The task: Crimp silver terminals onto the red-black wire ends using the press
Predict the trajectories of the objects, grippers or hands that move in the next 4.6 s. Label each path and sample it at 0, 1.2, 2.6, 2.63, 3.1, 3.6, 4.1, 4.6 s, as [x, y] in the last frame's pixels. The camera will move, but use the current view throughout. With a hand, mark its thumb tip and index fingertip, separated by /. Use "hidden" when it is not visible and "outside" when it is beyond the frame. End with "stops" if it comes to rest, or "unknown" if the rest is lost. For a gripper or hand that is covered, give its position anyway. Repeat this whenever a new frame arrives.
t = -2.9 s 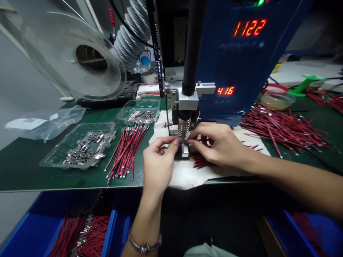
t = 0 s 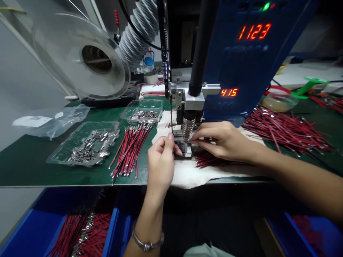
right hand: [197, 142]/[192, 143] [198, 143]/[199, 141] [205, 142]/[202, 145] [205, 142]/[202, 145] [203, 144]/[201, 147] [202, 145]/[200, 148] [202, 145]/[199, 146] [201, 143]/[195, 142]

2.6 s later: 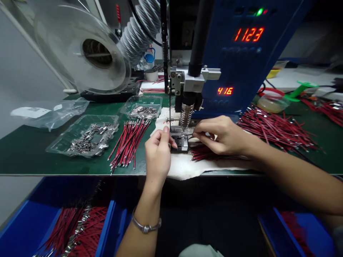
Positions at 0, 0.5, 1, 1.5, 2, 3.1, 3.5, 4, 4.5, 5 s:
left hand: [169, 127]/[172, 143] [169, 127]/[171, 143] [170, 127]/[172, 143] [169, 127]/[172, 142] [172, 127]/[173, 141] [180, 138]/[174, 138] [180, 138]/[175, 138] [177, 135]/[174, 138] stops
right hand: [200, 137]/[198, 140] [199, 139]/[197, 142] [198, 139]/[196, 142] [198, 139]/[195, 140] [197, 137]/[192, 137] stops

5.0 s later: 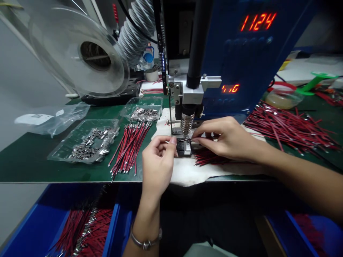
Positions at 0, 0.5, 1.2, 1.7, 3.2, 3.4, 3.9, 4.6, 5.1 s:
red-black wire: [196, 139] [195, 139] [196, 138] [197, 139] [135, 133] [133, 136] [131, 143] hidden hidden
left hand: [177, 139]/[174, 143] [177, 139]/[174, 143] [177, 138]/[173, 141] [176, 138]/[174, 142] [140, 133]/[129, 145] [141, 136]/[124, 148] [138, 148]/[129, 151] [110, 142]/[104, 143] [124, 122]/[123, 121]
right hand: [198, 140]/[193, 142] [198, 140]/[193, 141] [198, 140]/[192, 141] [197, 140]/[193, 141] [212, 141]/[217, 142] [212, 142]/[209, 145] [211, 142]/[208, 146] [206, 142]/[201, 143] [200, 139]/[196, 139]

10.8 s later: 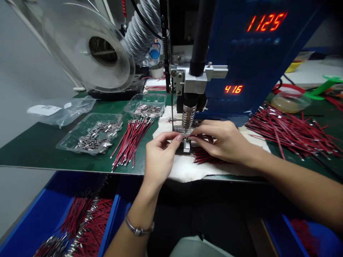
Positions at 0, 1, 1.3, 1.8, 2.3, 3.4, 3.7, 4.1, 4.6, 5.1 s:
left hand: [183, 136]/[181, 136] [175, 132]/[178, 137] [173, 131]/[176, 141] [181, 137]/[175, 137] [182, 139]/[174, 137] stops

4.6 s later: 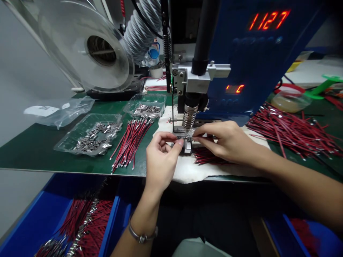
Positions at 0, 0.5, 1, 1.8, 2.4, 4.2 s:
red-black wire: [197, 138] [197, 138] [198, 138] [197, 138] [207, 145] [122, 152]
small silver terminal: [185, 138] [185, 139] [185, 139] [185, 138] [192, 145] [114, 170]
left hand: [183, 140]/[175, 138] [183, 140]/[175, 139] [184, 140]/[175, 139] [183, 140]/[175, 139] [191, 153]/[192, 151] [114, 176]/[110, 174]
right hand: [198, 139]/[193, 137] [198, 139]/[193, 138] [198, 139]/[194, 138] [198, 140]/[194, 138] [202, 150]/[199, 149] [208, 150]/[206, 154]

